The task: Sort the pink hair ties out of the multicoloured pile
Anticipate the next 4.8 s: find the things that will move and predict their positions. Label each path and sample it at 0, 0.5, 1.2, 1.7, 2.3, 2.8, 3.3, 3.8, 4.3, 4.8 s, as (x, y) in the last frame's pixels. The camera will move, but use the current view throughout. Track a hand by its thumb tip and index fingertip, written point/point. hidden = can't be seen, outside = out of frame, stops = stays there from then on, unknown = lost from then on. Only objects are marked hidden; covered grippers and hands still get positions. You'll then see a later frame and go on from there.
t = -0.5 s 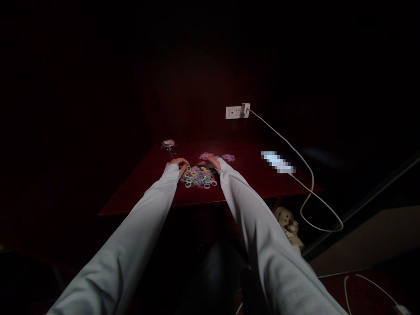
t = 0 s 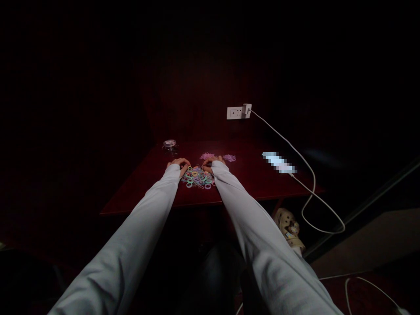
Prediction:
left hand: (186, 165)/(189, 167) (186, 166)/(190, 167) (195, 165)/(196, 165) stops
right hand: (202, 168)/(202, 166) (202, 167)/(204, 167) (193, 163)/(199, 166) (194, 159)/(197, 166) (192, 162)/(197, 166) stops

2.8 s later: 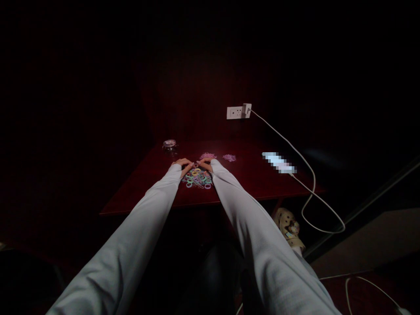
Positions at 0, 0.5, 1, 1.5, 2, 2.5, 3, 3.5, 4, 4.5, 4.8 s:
left hand: (193, 163)/(194, 168) (196, 162)/(194, 169) (194, 163)/(194, 169) (193, 163)/(193, 169) (193, 163)/(193, 169) (195, 162)/(193, 168) (194, 162)/(192, 169) (194, 163)/(193, 169) (195, 163)/(193, 169) (192, 161)/(191, 168) (186, 157)/(186, 164)

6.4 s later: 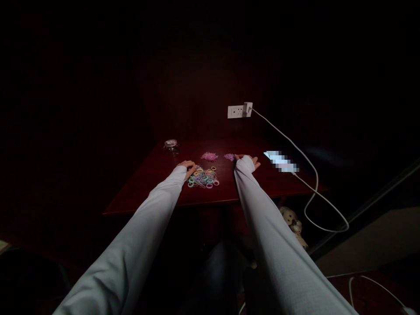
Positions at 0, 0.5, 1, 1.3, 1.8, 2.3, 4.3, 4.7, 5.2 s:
left hand: (196, 167)/(195, 172) (195, 164)/(194, 171) (187, 158)/(189, 161) (187, 162)/(189, 162) (185, 160)/(187, 165) (186, 159)/(189, 164) (201, 172)/(201, 172) (198, 169)/(197, 170) (198, 172)/(198, 172)
right hand: (237, 155)/(236, 158) (240, 152)/(235, 157) (221, 155)/(219, 158) (198, 172)/(197, 164) unknown

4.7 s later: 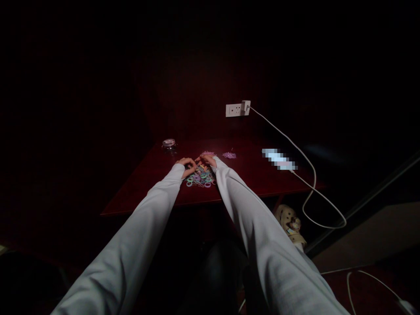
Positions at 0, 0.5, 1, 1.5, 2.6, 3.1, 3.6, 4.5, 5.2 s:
left hand: (196, 168)/(195, 169) (196, 171)/(196, 171) (197, 167)/(192, 166) (196, 168)/(195, 166) (196, 175)/(197, 173) (197, 172)/(197, 173) (198, 167)/(196, 170) (193, 159)/(190, 163) (196, 161)/(190, 163)
right hand: (198, 154)/(193, 159) (194, 152)/(192, 160) (198, 155)/(193, 159) (195, 152)/(192, 158) (195, 149)/(191, 156) (195, 150)/(191, 158) (195, 151)/(192, 159) (190, 162)/(195, 165) (193, 153)/(197, 160)

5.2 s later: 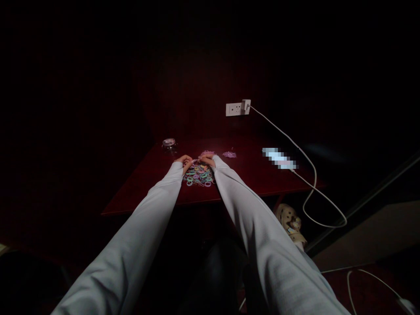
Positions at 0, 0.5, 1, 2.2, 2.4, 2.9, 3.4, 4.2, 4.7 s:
lilac hair tie: (196, 160) (219, 144) (218, 151) hidden hidden hidden hidden hidden hidden
right hand: (194, 152)/(197, 160) (218, 142)/(216, 145) (217, 150)/(217, 153) (217, 152)/(216, 157) (216, 153)/(215, 158) (204, 154)/(203, 159) (195, 160)/(196, 163) (197, 160)/(197, 161) (199, 160)/(198, 161)

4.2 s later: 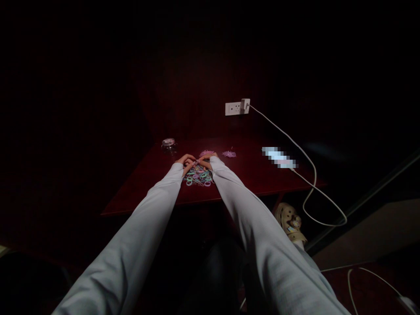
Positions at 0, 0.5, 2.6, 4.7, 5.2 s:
left hand: (196, 162)/(194, 160) (196, 162)/(195, 161) (199, 175)/(200, 164) (193, 159)/(193, 160) (191, 160)/(191, 160)
right hand: (197, 160)/(197, 161) (199, 159)/(198, 160) (198, 171)/(201, 164) (193, 154)/(201, 164) (191, 144)/(193, 155)

